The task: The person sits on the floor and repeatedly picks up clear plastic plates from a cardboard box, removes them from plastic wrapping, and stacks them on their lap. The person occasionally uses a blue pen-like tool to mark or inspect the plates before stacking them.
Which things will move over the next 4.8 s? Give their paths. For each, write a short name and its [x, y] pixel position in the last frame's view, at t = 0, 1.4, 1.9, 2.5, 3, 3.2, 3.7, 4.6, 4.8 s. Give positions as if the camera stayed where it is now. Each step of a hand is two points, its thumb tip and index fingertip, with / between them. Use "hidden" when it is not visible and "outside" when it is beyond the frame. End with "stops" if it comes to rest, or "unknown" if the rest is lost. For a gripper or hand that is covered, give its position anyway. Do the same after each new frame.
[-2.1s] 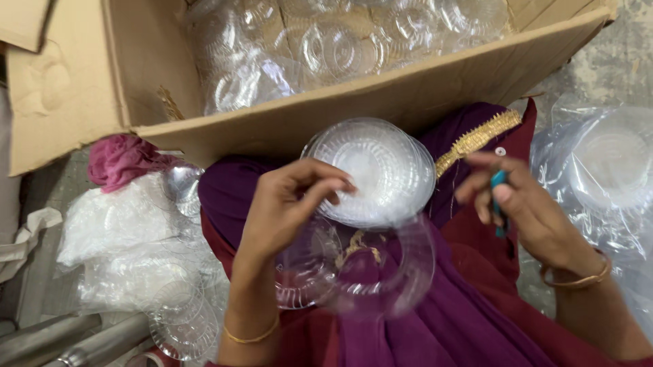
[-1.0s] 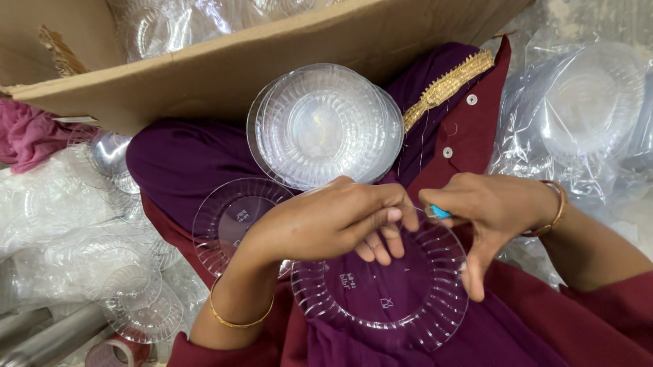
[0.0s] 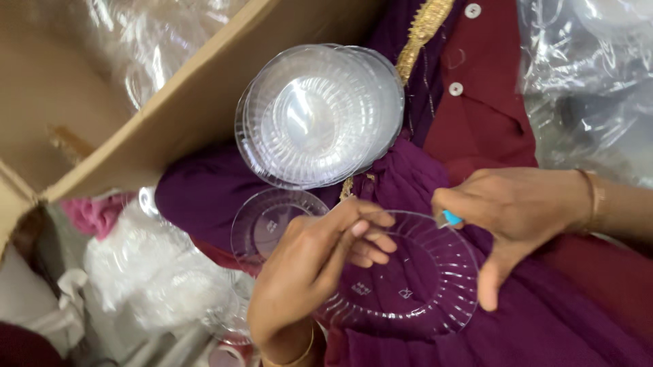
blue utility knife: [450, 218] [455, 217] [455, 225] [469, 223] [447, 47] [458, 67] [356, 213] [349, 196] [347, 197]
clear plastic plate: [393, 277] [385, 276] [371, 273] [358, 268] [224, 325] stops
clear plastic plate: [280, 232] [280, 232] [280, 232] [280, 232] [280, 232] [280, 232] [280, 232] [293, 213] [292, 215]
stack of clear plastic plates: [318, 115] [318, 115] [318, 115] [318, 115] [331, 95] [316, 106] [313, 113] stops
left hand: [358, 220]/[385, 220] [343, 227]/[367, 224] [325, 224]/[350, 218] [307, 220]/[333, 207] [250, 338]/[232, 331] [342, 355]/[314, 322] [315, 335]/[299, 331] [249, 333]/[276, 343] [252, 331]/[276, 345]
right hand: [504, 305]/[451, 219] [500, 313]/[456, 221] [477, 295]/[447, 222] [475, 267]/[462, 224] [417, 73]/[414, 41] [413, 84]/[417, 60] [353, 230]/[325, 212] [348, 227]/[297, 208] [353, 235]/[290, 212]

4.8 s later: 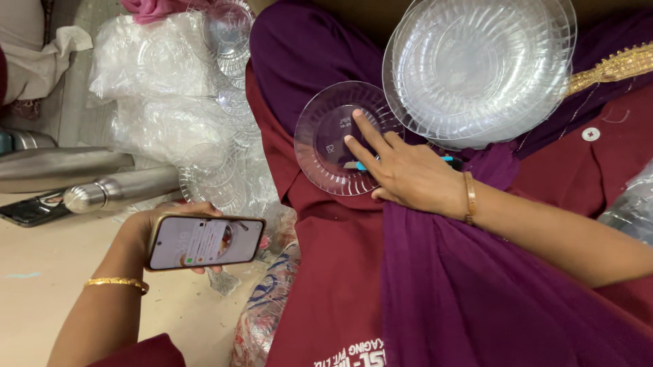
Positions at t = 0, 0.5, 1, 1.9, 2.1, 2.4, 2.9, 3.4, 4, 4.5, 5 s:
blue utility knife: [403, 162] [393, 175] [414, 162] [512, 137] [507, 158] [534, 151] [628, 139] [612, 154] [604, 164] [576, 165] [617, 141]
clear plastic plate: [350, 139] [339, 123] [359, 102] [358, 170] [380, 164] [397, 138] [478, 114] [485, 145] [489, 158] [472, 123] [505, 91]
smartphone in green case: [206, 242] [210, 249] [225, 264] [259, 248] [259, 248] [259, 248] [259, 248] [259, 248] [259, 248] [259, 248] hidden
left hand: [219, 211]/[228, 238] [227, 222]/[234, 249] [247, 279]/[253, 243] [299, 125]/[316, 79] [326, 121]/[329, 83] [330, 105]/[314, 79] [448, 145]/[443, 81] [453, 155]/[456, 105] [451, 161]/[472, 126] [445, 137]/[455, 97] [468, 113]/[473, 66]
right hand: [378, 197]/[346, 135] [378, 188]/[369, 159] [385, 178]/[381, 155] [470, 144]/[464, 107] [463, 143]/[446, 129] [494, 129]/[481, 111] [621, 107]/[601, 77] [548, 234]/[587, 167] [550, 240]/[563, 158] [557, 198]/[548, 154] [527, 217]/[588, 147]

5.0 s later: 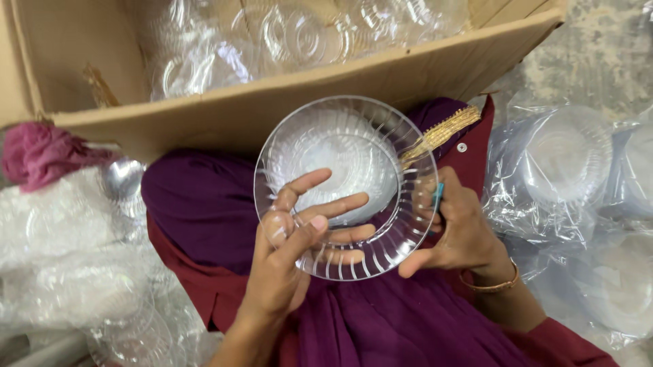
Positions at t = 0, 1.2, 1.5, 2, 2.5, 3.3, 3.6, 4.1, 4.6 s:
blue utility knife: [438, 196] [408, 183] [398, 189] [383, 191] [374, 198] [421, 175] [420, 183] [400, 171] [403, 164]
clear plastic plate: [345, 188] [319, 176] [310, 173] [300, 165] [297, 161] [347, 172] hidden hidden hidden
stack of clear plastic plates: [337, 171] [337, 171] [337, 171] [337, 171] [337, 171] [348, 175] [356, 184] [349, 177] [347, 167]
bunch of clear plastic plates: hidden hidden hidden hidden hidden [166, 3] [166, 3] [166, 3] outside
left hand: [321, 214]/[323, 172] [300, 207]/[295, 165] [297, 209]/[286, 166] [298, 201]/[277, 162] [305, 197]/[276, 161] [292, 154]/[291, 137] [320, 159]/[317, 142] [314, 200]/[304, 167] [212, 15]/outside
right hand: [408, 271]/[427, 203] [371, 260]/[397, 184] [364, 249]/[389, 176] [359, 233]/[375, 183] [347, 232]/[368, 185] [396, 161]/[400, 146] [402, 169]/[397, 150] [395, 160]/[374, 149] [413, 144]/[382, 149]

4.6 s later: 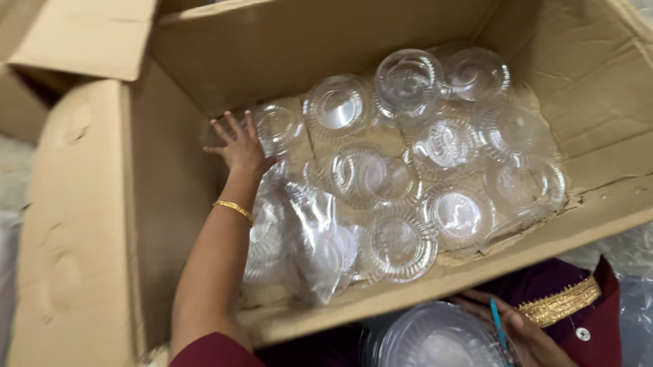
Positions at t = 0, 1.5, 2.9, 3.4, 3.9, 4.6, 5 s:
blue utility knife: [499, 326] [410, 103] [425, 186] [424, 188] [476, 105] [482, 91] [413, 131]
stack of clear plastic plates: [437, 349] outside stops
bunch of clear plastic plates: [245, 143] [278, 217] [271, 152] [233, 144] [276, 178] [321, 177] [320, 170]
clear plastic plate: [456, 214] [456, 214] [456, 214] [457, 217] [417, 148] [403, 69] [330, 161]
left hand: [284, 161]/[250, 105] [270, 192]/[281, 164] [227, 142]/[226, 104] [168, 124]/[181, 104] [242, 129]/[258, 118] [284, 141]/[294, 128] [275, 136]/[286, 120]
right hand: [513, 310]/[465, 293] [387, 118]/[387, 102] [427, 213]/[416, 195] [437, 222]/[422, 207] [419, 122]/[419, 115] [450, 80]/[452, 83] [385, 149]/[370, 126]

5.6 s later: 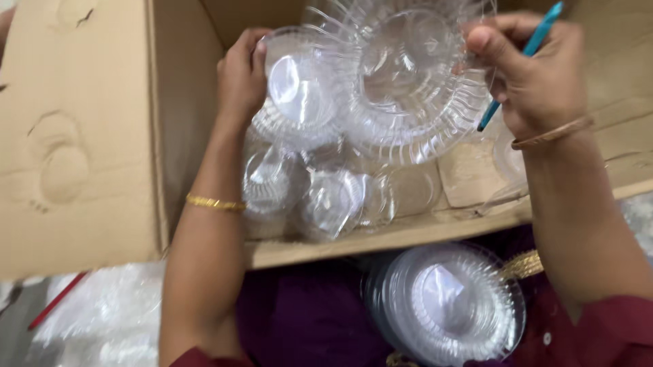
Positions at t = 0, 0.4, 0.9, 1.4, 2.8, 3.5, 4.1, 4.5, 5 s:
blue utility knife: [522, 63] [168, 225] [351, 179] [392, 147] [372, 124] [456, 298] [437, 167] [419, 164] [578, 153]
bunch of clear plastic plates: [298, 90] [299, 81] [302, 250] [352, 317] [368, 314] [330, 282] [370, 212] [349, 223] [289, 271]
broken clear plastic plate: [403, 71] outside hidden hidden hidden hidden hidden hidden hidden
clear plastic bag: [329, 202] [329, 202] [329, 202] [329, 202] [327, 173] [312, 274] [358, 170] [339, 210] [517, 126]
left hand: [268, 19]/[272, 6] [240, 23]/[241, 6] [221, 255]/[218, 219] [304, 316]/[314, 275] [332, 314]/[344, 280] [265, 282]/[271, 248] [343, 248]/[336, 209] [345, 256]/[342, 219] [261, 277]/[251, 244]
right hand: [471, 35]/[469, 35] [78, 266]/[76, 243] [317, 188]/[321, 164] [386, 163]/[391, 153] [354, 151]/[360, 146] [418, 332]/[388, 320] [403, 174]/[407, 165] [384, 178]/[388, 174] [548, 123]/[537, 131]

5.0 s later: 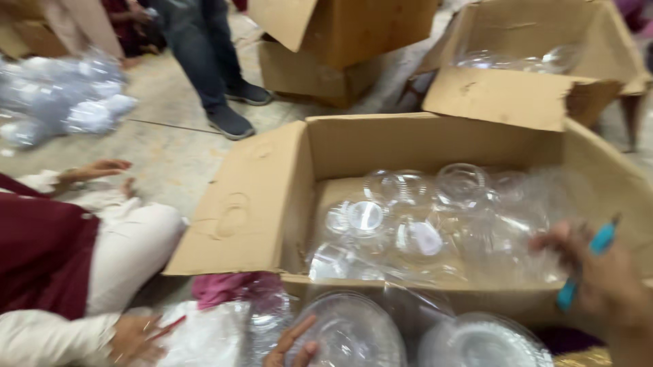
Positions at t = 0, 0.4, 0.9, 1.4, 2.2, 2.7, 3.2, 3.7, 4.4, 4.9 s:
blue utility knife: [587, 263] [517, 357] outside outside outside outside outside outside outside outside
bunch of clear plastic plates: [345, 336] [400, 347] outside outside outside outside outside outside outside outside
clear plastic bag: [515, 229] [484, 262] [484, 262] [484, 262] [484, 262] hidden hidden hidden hidden hidden
left hand: [323, 334]/[318, 307] [367, 330]/[359, 300] [372, 363]/[379, 317] outside outside/[308, 366] outside outside outside outside outside/[382, 345]
right hand: [552, 238]/[548, 245] [472, 332]/[473, 328] outside/[467, 321] outside outside outside/[450, 360] outside/[459, 359] outside outside outside

